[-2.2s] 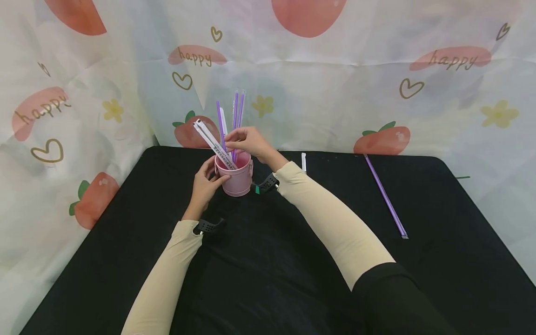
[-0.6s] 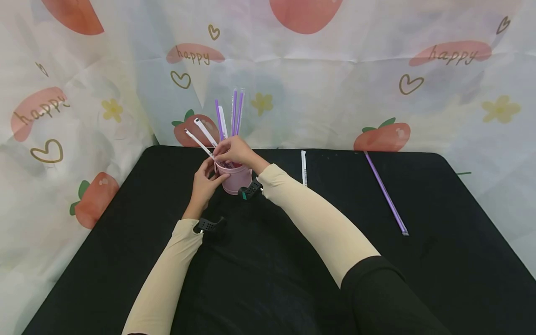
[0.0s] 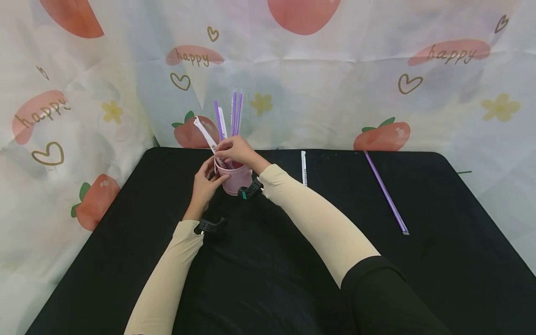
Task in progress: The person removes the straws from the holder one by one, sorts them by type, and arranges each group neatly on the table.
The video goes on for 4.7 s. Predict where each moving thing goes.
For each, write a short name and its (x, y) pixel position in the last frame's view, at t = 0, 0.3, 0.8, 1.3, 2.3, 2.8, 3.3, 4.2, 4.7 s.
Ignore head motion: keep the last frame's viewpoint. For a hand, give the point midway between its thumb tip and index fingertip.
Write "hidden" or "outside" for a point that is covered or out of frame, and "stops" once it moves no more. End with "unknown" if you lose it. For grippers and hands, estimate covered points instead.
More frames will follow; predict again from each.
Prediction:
white paper-wrapped straw: (213, 145) (214, 141) (216, 134) (221, 124) (241, 106) (257, 118) (274, 133) (288, 161) (290, 169)
right hand: (226, 154) (227, 149) (227, 139) (230, 125) (249, 104) (265, 116) (282, 131) (297, 156) (300, 163)

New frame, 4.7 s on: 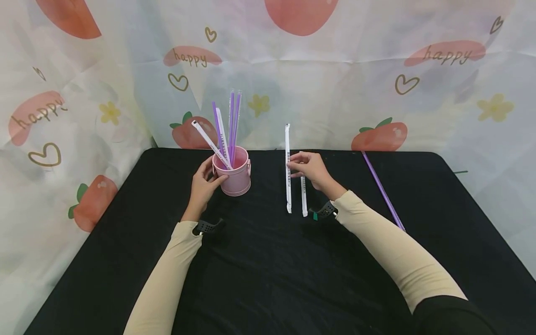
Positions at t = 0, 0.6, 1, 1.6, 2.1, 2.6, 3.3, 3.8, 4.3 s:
white paper-wrapped straw: (288, 169) (288, 172) (288, 173) (289, 176) (291, 180) (289, 180) (291, 182) (287, 188) (287, 188)
right hand: (297, 163) (298, 166) (298, 167) (299, 170) (301, 174) (300, 175) (302, 176) (301, 171) (297, 160)

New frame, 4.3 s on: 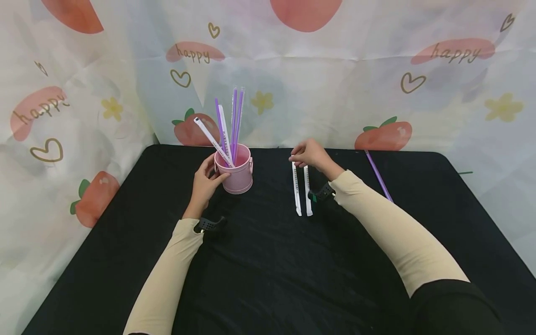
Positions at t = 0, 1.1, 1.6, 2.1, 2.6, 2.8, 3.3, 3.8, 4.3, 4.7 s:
right hand: (300, 158) (274, 135) (257, 135) (247, 141) (238, 147) (236, 150) (232, 155) (229, 158) (227, 157) (228, 149)

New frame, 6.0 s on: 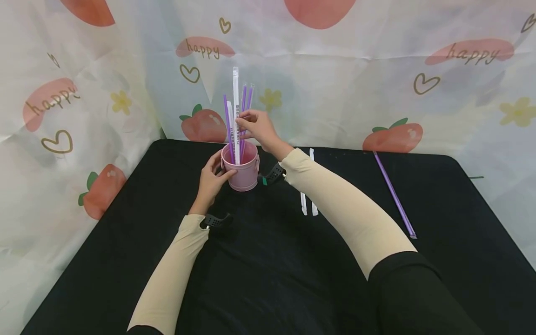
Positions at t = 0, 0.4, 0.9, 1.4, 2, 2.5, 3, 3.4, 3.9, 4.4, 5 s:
white paper-wrapped straw: (236, 115) (240, 113) (244, 108) (260, 110) (286, 125) (291, 144) (292, 158) (293, 164) (293, 168) (292, 170) (293, 173)
right hand: (246, 120) (249, 116) (253, 111) (270, 114) (294, 129) (300, 147) (301, 158) (302, 164) (302, 168) stops

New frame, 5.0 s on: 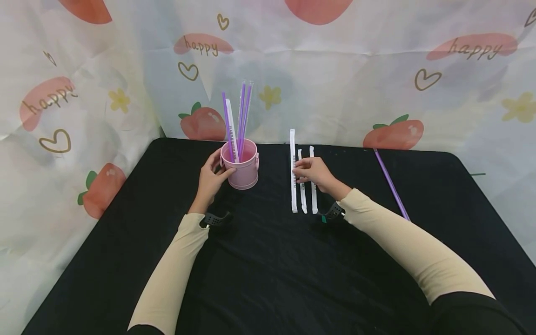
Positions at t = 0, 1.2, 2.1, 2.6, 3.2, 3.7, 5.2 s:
white paper-wrapped straw: (293, 171) (293, 181) (293, 183) stops
right hand: (302, 169) (303, 176) (303, 177) (307, 173) (307, 165) (302, 155) (262, 121)

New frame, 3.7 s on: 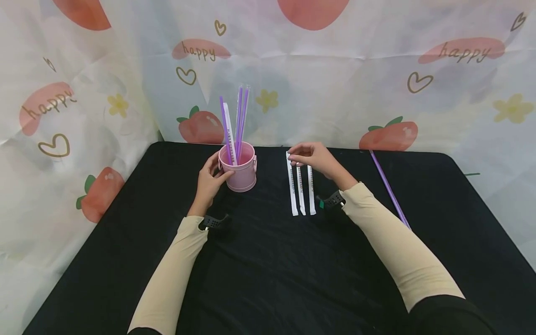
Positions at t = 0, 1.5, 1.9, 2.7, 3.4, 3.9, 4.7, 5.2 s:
purple straw in clear wrapper: (243, 124) (243, 124) (243, 124) (243, 124) (248, 117) (258, 114) (281, 107) (302, 110)
right hand: (299, 157) (259, 124) (253, 128) (250, 134) (255, 125) (263, 121) (286, 110) (308, 112)

